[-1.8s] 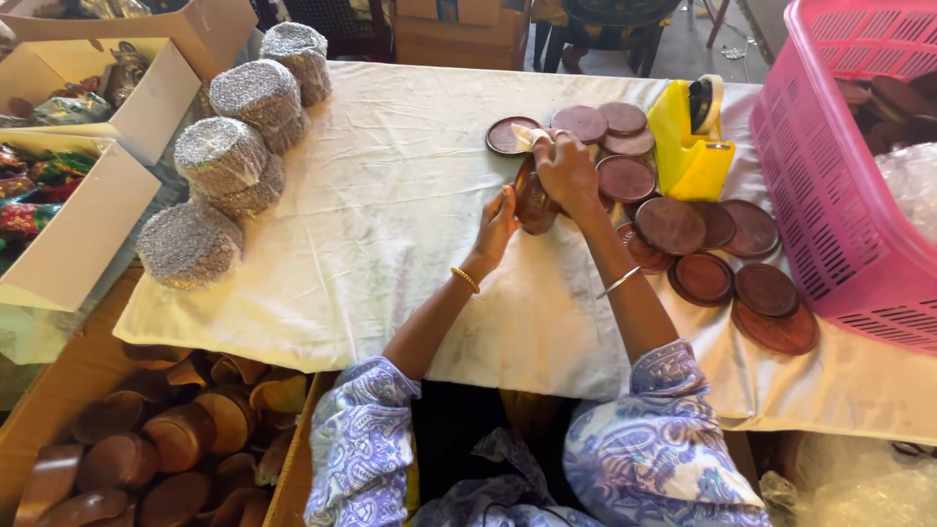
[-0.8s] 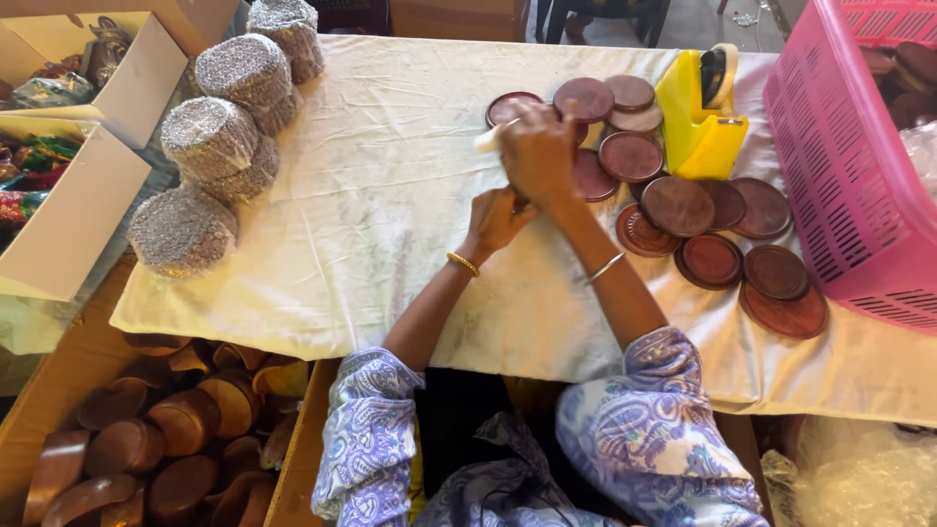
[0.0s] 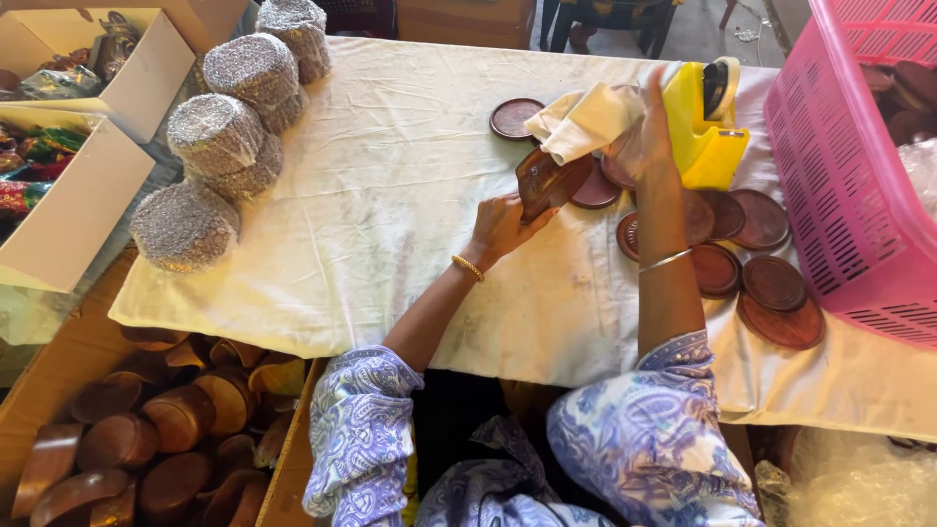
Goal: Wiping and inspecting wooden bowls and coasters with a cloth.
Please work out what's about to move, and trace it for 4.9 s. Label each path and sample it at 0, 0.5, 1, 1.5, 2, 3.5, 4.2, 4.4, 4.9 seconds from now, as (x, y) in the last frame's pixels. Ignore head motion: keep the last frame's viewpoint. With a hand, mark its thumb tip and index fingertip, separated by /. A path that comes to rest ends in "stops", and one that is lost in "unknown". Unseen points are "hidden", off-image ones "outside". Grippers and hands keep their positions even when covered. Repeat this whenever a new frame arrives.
dark wooden bowl-shaped coaster holder: (552, 179) (529, 175) (518, 188) (520, 177) (525, 189) (535, 171) (529, 184) (552, 170) (534, 183)
cream wiping cloth: (586, 120) (546, 125) (503, 155) (530, 141) (538, 130) (561, 131) (531, 143) (566, 132) (537, 146)
left hand: (555, 211)/(533, 212) (546, 204)/(516, 213) (537, 201)/(515, 210) (539, 203)/(517, 210) (540, 210)/(524, 204) (544, 203)/(522, 207) (538, 210)/(521, 193) (539, 210)/(522, 187) (539, 205)/(518, 184)
right hand: (656, 76)/(615, 85) (536, 120)/(556, 116) (509, 134)/(507, 124) (538, 142)/(536, 128) (521, 142)/(542, 126) (565, 117)/(546, 135) (518, 152)/(520, 141) (579, 123)/(564, 124) (541, 133)/(540, 131)

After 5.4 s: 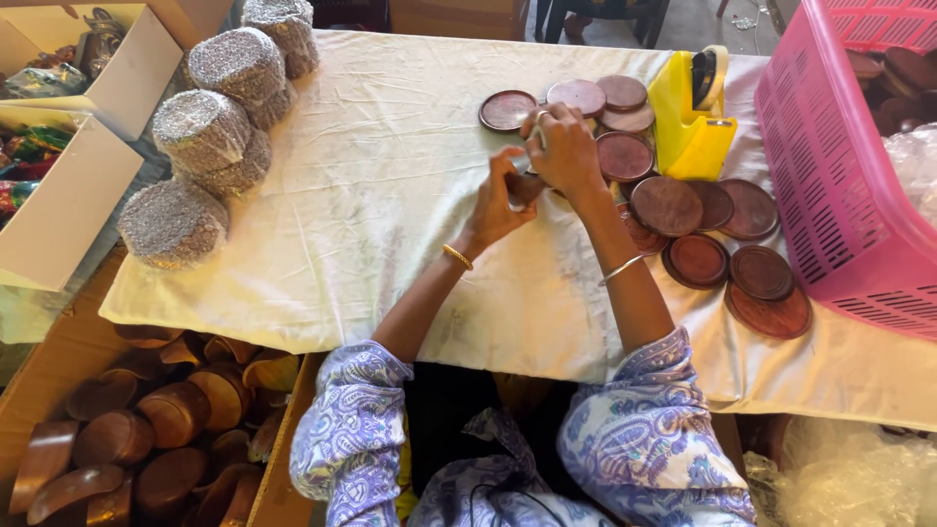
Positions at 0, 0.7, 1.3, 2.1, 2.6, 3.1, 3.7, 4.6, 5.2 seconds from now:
dark wooden bowl-shaped coaster holder: (527, 179) (497, 166) (528, 167) (504, 180) (524, 166) (482, 146) (486, 148) (519, 181) (518, 181)
cream wiping cloth: (540, 129) (502, 122) (554, 135) (510, 127) (563, 141) (521, 157) (522, 141) (595, 100) (543, 151)
left hand: (535, 203)/(517, 151) (522, 185)/(482, 143) (529, 196)/(502, 157) (520, 195)/(509, 183) (533, 200)/(524, 185) (467, 151)/(476, 140) (467, 149)/(478, 139) (524, 197)/(495, 145) (529, 195)/(500, 159)
right hand: (533, 137)/(527, 130) (489, 165)/(495, 158) (544, 124)/(536, 125) (502, 142)/(501, 125) (567, 111)/(558, 123) (532, 141)/(527, 138) (526, 125)/(526, 122) (620, 94)/(597, 96) (541, 120)/(543, 149)

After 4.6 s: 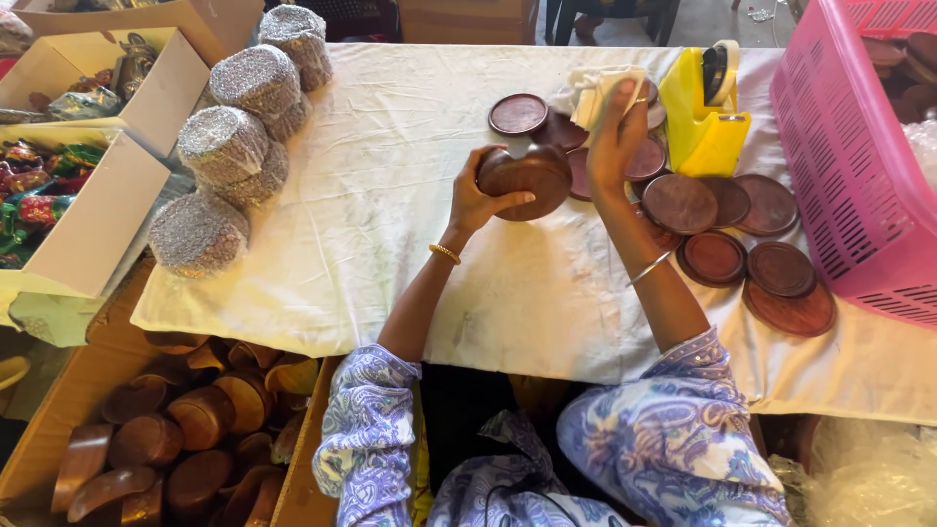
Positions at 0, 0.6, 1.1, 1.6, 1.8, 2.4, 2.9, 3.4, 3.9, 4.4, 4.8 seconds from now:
dark wooden bowl-shaped coaster holder: (524, 180) (523, 181) (506, 172) (518, 177) (505, 190) (525, 169) (513, 184) (524, 170) (538, 160) (526, 177) (514, 182)
cream wiping cloth: (597, 97) (548, 150) (536, 151) (541, 146) (508, 157) (551, 141) (510, 143) (554, 143) (495, 160) (545, 143) (522, 141)
left hand: (530, 197)/(500, 145) (534, 194)/(505, 159) (521, 186)/(493, 157) (529, 199)/(507, 172) (524, 207)/(510, 202) (534, 202)/(524, 190) (517, 205)/(509, 198) (536, 201)/(521, 193) (535, 232)/(518, 214) (538, 222)/(519, 210) (536, 220)/(516, 204)
right hand: (622, 89)/(600, 92) (545, 119)/(548, 148) (548, 131)/(535, 131) (547, 121)/(547, 132) (496, 169)/(503, 155) (563, 119)/(552, 130) (494, 176)/(495, 154) (571, 123)/(552, 137) (493, 203)/(494, 183) (558, 132)/(547, 133) (520, 157)/(530, 126)

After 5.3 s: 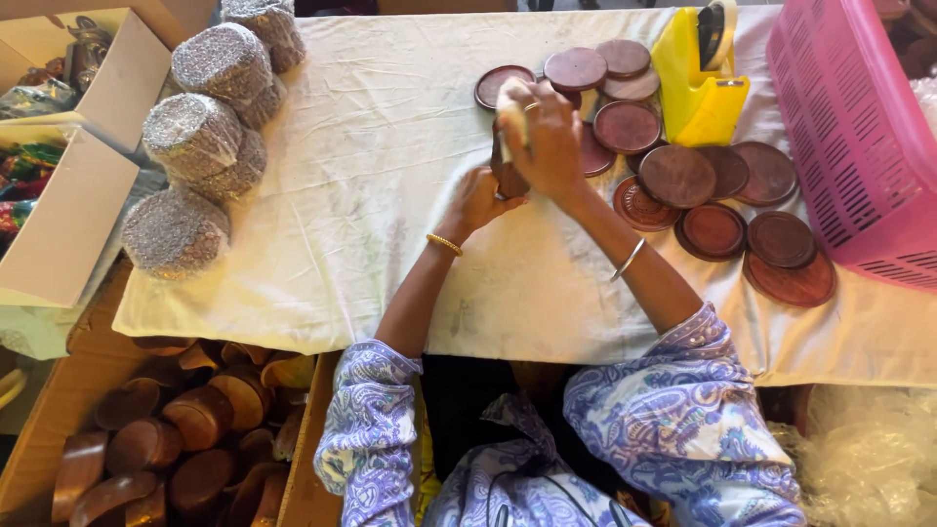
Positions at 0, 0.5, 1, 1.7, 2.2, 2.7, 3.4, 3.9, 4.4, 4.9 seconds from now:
dark wooden bowl-shaped coaster holder: (509, 158) (486, 142) (502, 153) (482, 140) (509, 131) (500, 142) (499, 152) (489, 145) (510, 159) (496, 135)
cream wiping cloth: (514, 108) (518, 110) (512, 115) (490, 128) (481, 124) (518, 115) (496, 120) (497, 131) (517, 117) (525, 133)
left hand: (523, 202)/(506, 192) (510, 193)/(506, 173) (524, 204)/(517, 194) (514, 189)/(518, 176) (511, 191)/(514, 177) (516, 195)/(517, 178) (523, 202)/(524, 190) (521, 200)/(518, 163) (517, 200)/(528, 192) (517, 198)/(520, 191)
right hand: (505, 121)/(513, 94) (501, 149)/(514, 101) (510, 132)/(511, 97) (476, 163)/(469, 124) (479, 179)/(458, 146) (520, 136)/(511, 102) (499, 143)/(483, 108) (484, 168)/(483, 127) (507, 138)/(512, 123) (500, 152)/(515, 108)

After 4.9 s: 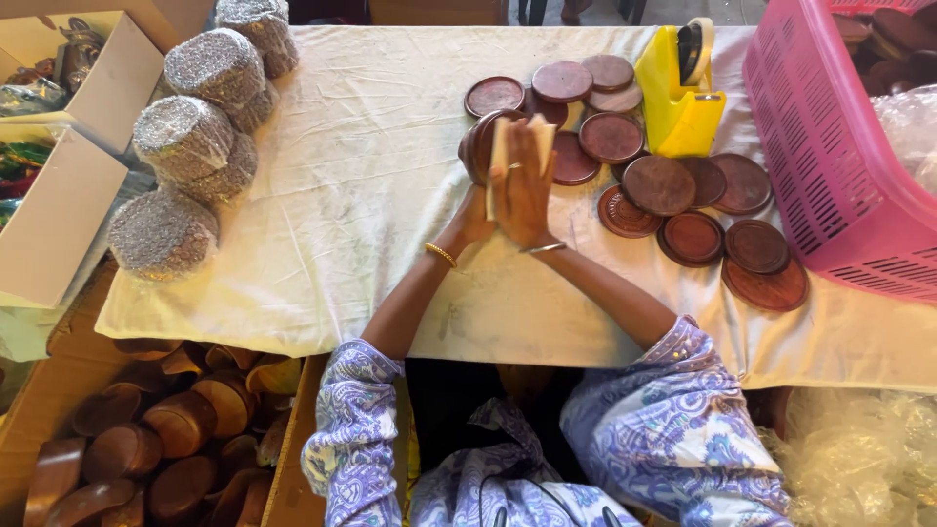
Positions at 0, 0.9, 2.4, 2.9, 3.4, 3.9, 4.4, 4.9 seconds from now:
dark wooden bowl-shaped coaster holder: (490, 149) (521, 158) (468, 158) (482, 158) stops
cream wiping cloth: (520, 148) hidden (520, 125) (488, 188) (489, 189) (506, 165) (502, 176) (495, 187)
left hand: (510, 211)/(513, 204) (504, 214)/(515, 206) (452, 156)/(428, 132) (471, 156)/(451, 122) (484, 167)/(447, 123) (485, 172)/(458, 134) stops
right hand: (496, 165)/(511, 124) (562, 135)/(540, 126) (537, 159)/(515, 124) (486, 201)/(483, 182) (503, 201)/(496, 184) (513, 182)/(515, 180) (503, 198)/(509, 193) (499, 200)/(502, 193)

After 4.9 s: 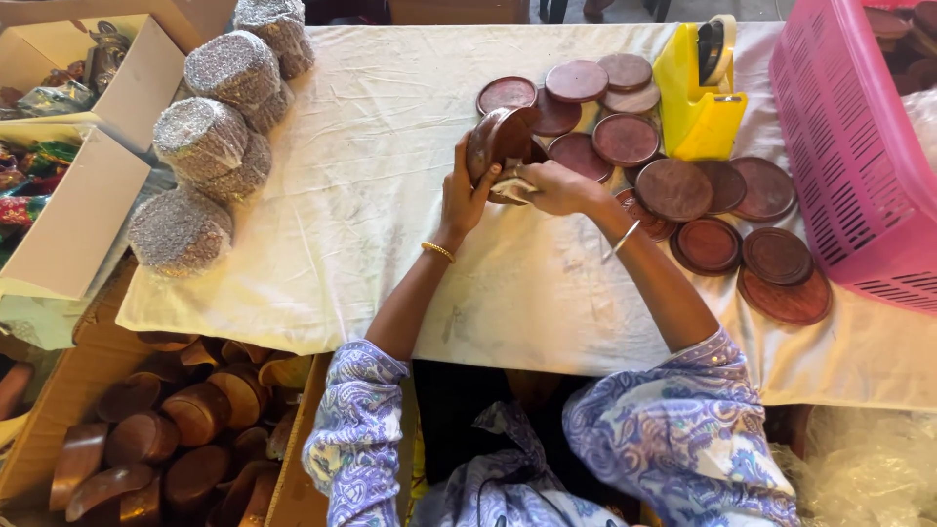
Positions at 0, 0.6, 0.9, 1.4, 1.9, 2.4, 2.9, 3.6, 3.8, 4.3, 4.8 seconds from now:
dark wooden bowl-shaped coaster holder: (502, 152) (498, 147) (503, 151) (498, 150) (501, 149) (495, 142) (508, 137) (522, 143) (520, 147) (521, 147) (532, 155)
cream wiping cloth: (514, 183) (512, 189) (531, 142) (506, 181) (524, 159) (501, 195) (507, 172) (514, 155) (508, 161) (514, 172) (520, 160)
left hand: (499, 164)/(471, 127) (489, 154)/(464, 128) (492, 155)/(466, 127) (487, 153)/(463, 130) (493, 155)/(466, 123) (482, 151)/(459, 127) (493, 157)/(450, 119) (504, 163)/(482, 122) (499, 157)/(482, 118) (502, 162)/(485, 120) (511, 171)/(498, 125)
right hand: (517, 196)/(521, 189) (503, 217)/(493, 190) (548, 178)/(536, 174) (518, 200)/(502, 178) (542, 181)/(529, 166) (502, 209)/(501, 183) (501, 195)/(507, 169) (521, 170)/(519, 153) (517, 182)/(512, 173) (519, 188)/(521, 173) (515, 170)/(529, 163)

